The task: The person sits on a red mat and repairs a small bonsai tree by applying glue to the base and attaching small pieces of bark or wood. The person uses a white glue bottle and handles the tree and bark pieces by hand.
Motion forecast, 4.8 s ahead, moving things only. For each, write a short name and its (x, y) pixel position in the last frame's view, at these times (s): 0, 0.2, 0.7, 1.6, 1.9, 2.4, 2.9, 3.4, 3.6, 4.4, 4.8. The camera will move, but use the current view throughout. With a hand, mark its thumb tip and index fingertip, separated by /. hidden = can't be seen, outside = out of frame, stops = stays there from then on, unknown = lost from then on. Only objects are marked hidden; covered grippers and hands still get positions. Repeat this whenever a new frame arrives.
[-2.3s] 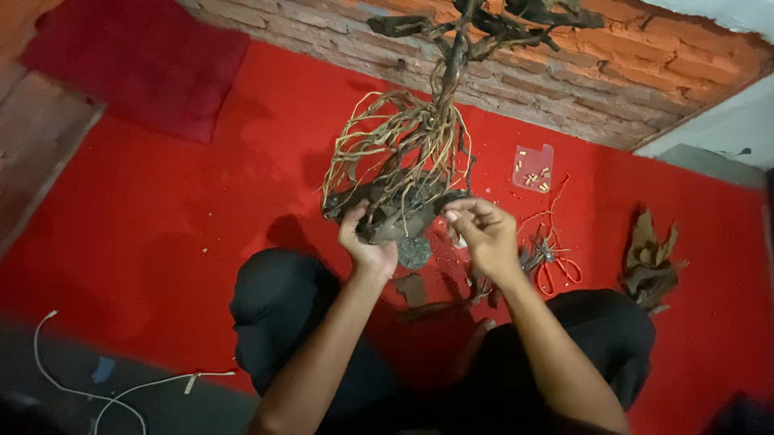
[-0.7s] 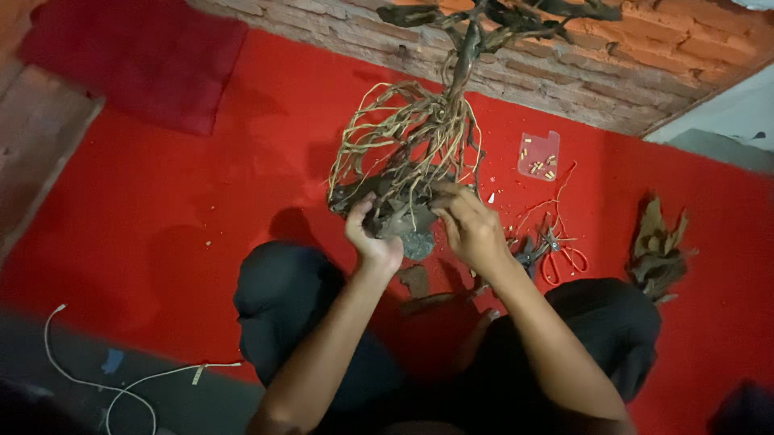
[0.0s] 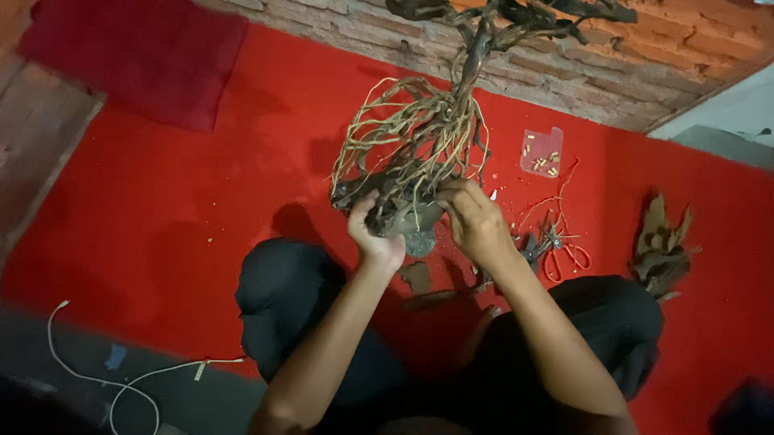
right hand: (440, 205)/(436, 205) (440, 206)/(437, 205) (433, 206)/(434, 204) (439, 205)/(433, 202) (440, 203)/(435, 202) (442, 203)/(437, 204) (445, 202)/(437, 206) (447, 203)/(438, 209) (444, 200)/(436, 205) (446, 199)/(465, 191) (447, 199)/(490, 170)

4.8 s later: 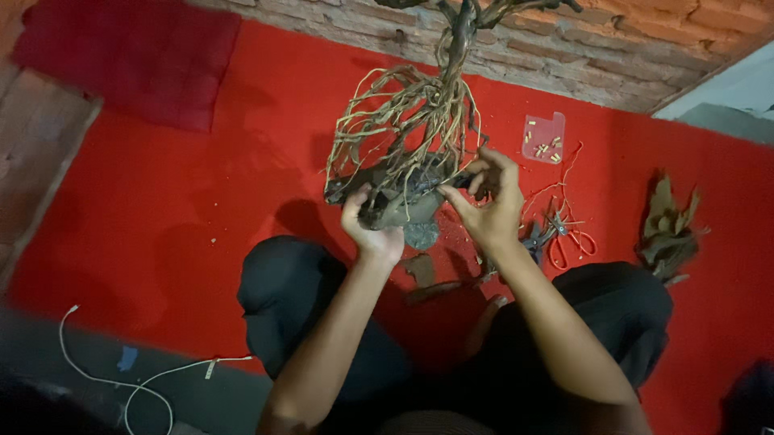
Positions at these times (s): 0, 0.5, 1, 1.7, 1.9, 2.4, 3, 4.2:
right hand: (445, 189)/(488, 158) (445, 193)/(446, 192) (450, 192)/(447, 196) (446, 191)/(443, 191) (444, 189)/(463, 175) (441, 189)/(459, 171) (445, 196)/(439, 198) (455, 189)/(441, 202)

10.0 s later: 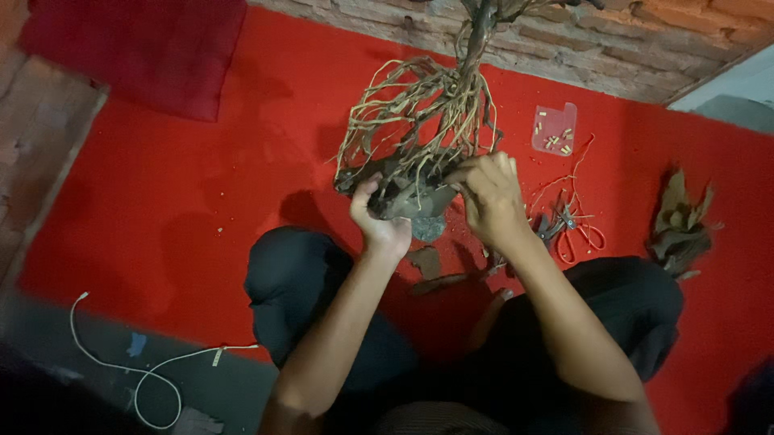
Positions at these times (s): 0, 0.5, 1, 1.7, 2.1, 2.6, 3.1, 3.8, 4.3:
right hand: (450, 186)/(450, 188) (459, 182)/(449, 189) (460, 182)/(451, 190) (452, 186)/(448, 187) (449, 189)/(450, 185) (450, 188)/(453, 184) (450, 193)/(472, 178) (442, 189)/(480, 163) (444, 187)/(462, 174)

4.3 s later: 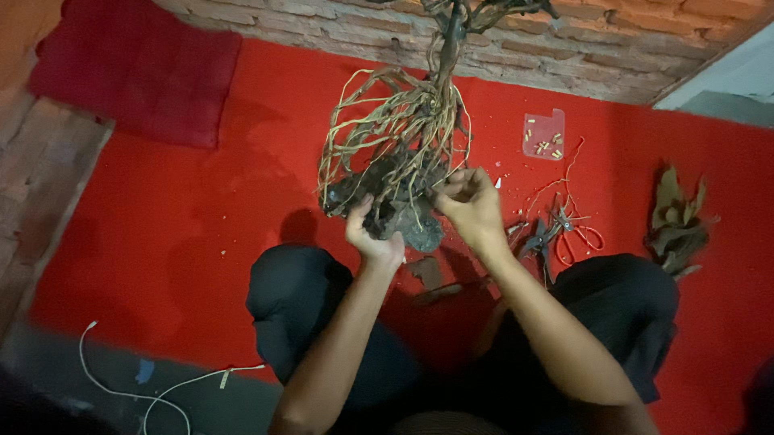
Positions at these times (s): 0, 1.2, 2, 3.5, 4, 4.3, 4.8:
bonsai tree with exposed roots and wooden base: (418, 121) (418, 121) (440, 118) (469, 113) stops
left hand: (372, 203)/(367, 188) (370, 203)/(366, 185) (372, 190)/(374, 169) (442, 198)/(432, 188) (447, 193)/(436, 188) (439, 197)/(433, 199) (438, 199)/(431, 196)
right hand: (435, 198)/(451, 184) (428, 198)/(432, 198) (434, 197)/(439, 196) (453, 199)/(459, 193) (451, 199)/(455, 197) (452, 204)/(457, 199) (445, 198)/(445, 193)

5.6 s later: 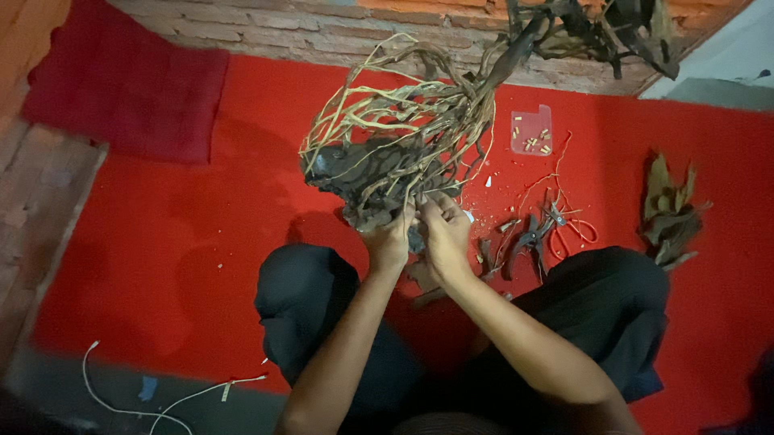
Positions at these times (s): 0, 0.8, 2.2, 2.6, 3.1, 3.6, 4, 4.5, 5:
bonsai tree with exposed roots and wooden base: (441, 116) (440, 117) (374, 111) (367, 110) (372, 103) (373, 101) (394, 106) (400, 108) (400, 109)
white glue bottle: (468, 216) (468, 216) (468, 216) (465, 214) (478, 190) (495, 157) (442, 188) (411, 201) (407, 195)
left hand: (412, 200)/(410, 210) (409, 193)/(410, 202) (365, 196)/(346, 185) (354, 197)/(335, 187) (363, 190)/(341, 175) (363, 176)/(343, 167) (380, 186)/(351, 175) (389, 193)/(361, 177) (389, 194)/(360, 179)
right hand: (418, 203)/(417, 200) (421, 204)/(423, 203) (435, 229)/(432, 222) (451, 225)/(485, 210) (458, 211)/(465, 214) (487, 164)/(504, 160) (439, 202)/(445, 184) (412, 217)/(423, 194) (408, 206)/(414, 184)

